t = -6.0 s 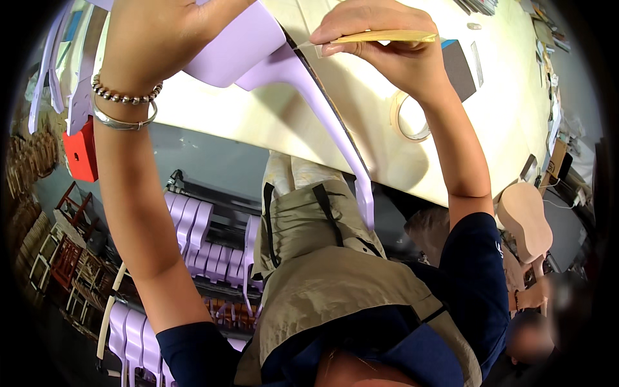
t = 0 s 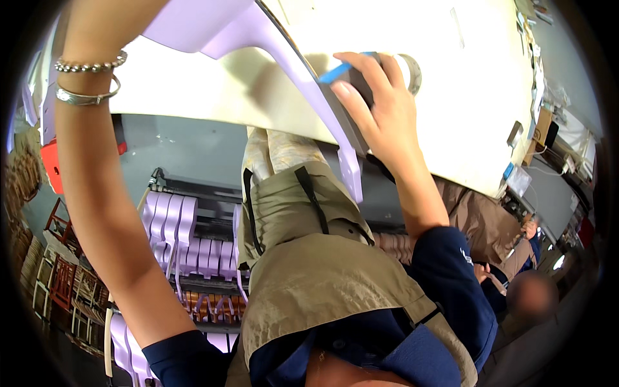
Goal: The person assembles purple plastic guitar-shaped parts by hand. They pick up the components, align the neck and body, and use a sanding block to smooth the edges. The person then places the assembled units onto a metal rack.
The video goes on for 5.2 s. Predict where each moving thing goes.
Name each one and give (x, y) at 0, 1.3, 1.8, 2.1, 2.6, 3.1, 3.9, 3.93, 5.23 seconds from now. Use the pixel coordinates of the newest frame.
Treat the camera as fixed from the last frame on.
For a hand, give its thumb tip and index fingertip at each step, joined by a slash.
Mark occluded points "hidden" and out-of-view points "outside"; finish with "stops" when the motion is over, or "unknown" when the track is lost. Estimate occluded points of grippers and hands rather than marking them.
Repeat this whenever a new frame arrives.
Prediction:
purple ukulele: (213, 24) (217, 23) (225, 18) (230, 14) (238, 9) (179, 54) (181, 262) (183, 260) (195, 235)
dark sanding block with blue edge: (350, 102) (364, 131) (371, 150) (367, 140) outside stops
right hand: (329, 79)/(341, 52) (345, 111)/(351, 85) (360, 137)/(365, 113) (363, 128)/(363, 109) (389, 28)/outside (387, 150)/(382, 135) (187, 207)/(197, 205) (190, 205)/(200, 203) (221, 182)/(229, 178)

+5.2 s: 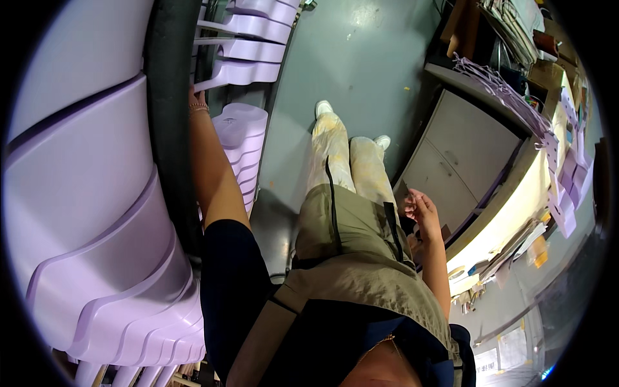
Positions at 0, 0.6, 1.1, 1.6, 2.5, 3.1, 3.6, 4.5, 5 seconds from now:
purple ukulele: (230, 131) (231, 127) (372, 203) (501, 313) (522, 278) (521, 278) (522, 304) (513, 287) (517, 271)
left hand: (190, 82)/(194, 84) (193, 139)/(193, 142) (326, 179)/(324, 168) outside (561, 270)/(570, 243) (557, 292)/(565, 268) (559, 292)/(564, 273) (539, 326)/(549, 312) (547, 304)/(562, 280)
right hand: (418, 195)/(409, 192) (412, 194)/(404, 192) (427, 204)/(419, 197) (498, 246)/(491, 219) (485, 272)/(493, 253) (480, 278)/(486, 257) (489, 302)/(500, 287) (475, 270)/(479, 253) (470, 250)/(473, 244)

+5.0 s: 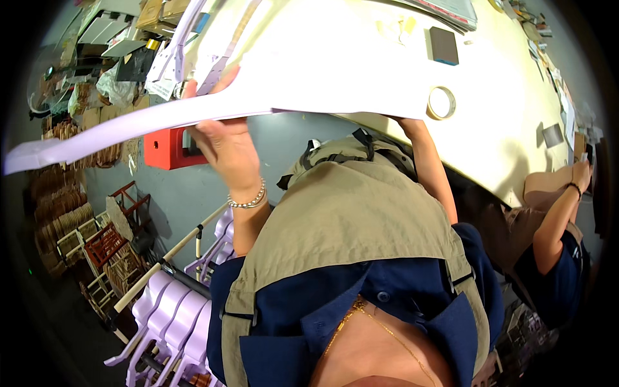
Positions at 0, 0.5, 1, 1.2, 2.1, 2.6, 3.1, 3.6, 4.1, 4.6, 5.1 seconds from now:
purple ukulele: (300, 89) (297, 99) (274, 127) (298, 111) (293, 82) (308, 67) (290, 82) (293, 87) (308, 95) (319, 80) (329, 95)
left hand: (194, 124)/(182, 85) (190, 128)/(206, 114) (241, 120)/(255, 108) (229, 120)/(241, 109) (200, 93)/(201, 56) (244, 48)/(235, 21) (193, 103)/(205, 92) (201, 94)/(211, 80) (228, 98)/(245, 72) (200, 99)/(213, 58) (197, 119)/(249, 81)
right hand: (379, 101)/(380, 87) (365, 114)/(383, 67) (342, 161)/(332, 89) (392, 109)/(364, 64) (375, 99)/(394, 44) (379, 78)/(404, 43) (405, 83)/(377, 74) (416, 91)/(385, 81) (404, 119)/(402, 95) (426, 93)/(406, 81) (435, 100)/(415, 90)

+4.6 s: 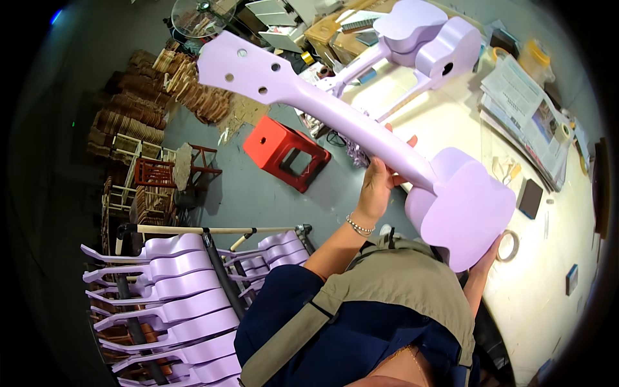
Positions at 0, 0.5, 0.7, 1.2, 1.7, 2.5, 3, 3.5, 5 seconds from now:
purple ukulele: (440, 189) (440, 203) (444, 197) (439, 179) (399, 170) (424, 186) (447, 190) (467, 189) (456, 184)
roll of masking tape: (506, 246) (506, 246) (506, 246) (506, 246) (506, 246) (506, 246) (506, 246) (523, 197) (524, 118)
left hand: (372, 154)/(388, 127) (368, 169)/(411, 167) (374, 161)/(390, 130) (386, 149)/(397, 121) (409, 140)/(404, 126) (360, 175)/(384, 166) (398, 136)/(398, 104) (467, 118)/(474, 97) (451, 122)/(455, 119)
right hand: (500, 235)/(492, 217) (504, 243)/(494, 227) (506, 241)/(494, 225) (500, 227)/(480, 216) (488, 210)/(453, 209) (479, 210)/(457, 205) (478, 233)/(481, 234) (512, 208)/(512, 205) (477, 144)/(485, 127)

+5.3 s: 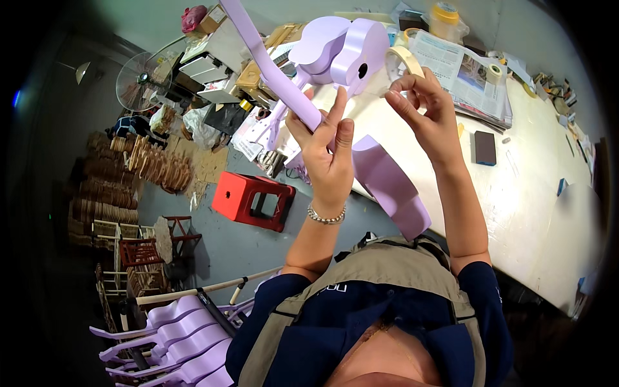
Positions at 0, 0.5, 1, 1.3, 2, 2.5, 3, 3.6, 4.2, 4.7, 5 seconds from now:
purple ukulele: (368, 164) (376, 170) (366, 157) (374, 165) (357, 175) (355, 169) (375, 150) (374, 154) (313, 165) (369, 158) (378, 146)
roll of masking tape: (404, 68) (306, 26) (401, 82) (477, 187) (485, 208) stops
left hand: (354, 119)/(345, 96) (360, 132)/(360, 116) (350, 123)/(306, 92) (361, 135)/(343, 92) (332, 159)/(330, 134) (327, 131)/(323, 96) (370, 99)/(348, 66) (364, 94)/(349, 72) (230, 155)/(225, 148) (275, 160)/(289, 153) (307, 180)/(321, 178)
right hand: (382, 98)/(390, 94) (276, 83)/(299, 71) (405, 85)/(401, 70) (464, 188)/(470, 172) (472, 211)/(481, 197) (469, 208)/(482, 194) (471, 209)/(485, 198) (469, 207)/(480, 196) (460, 199)/(468, 189) (447, 160)/(426, 156) (450, 122)/(433, 119)

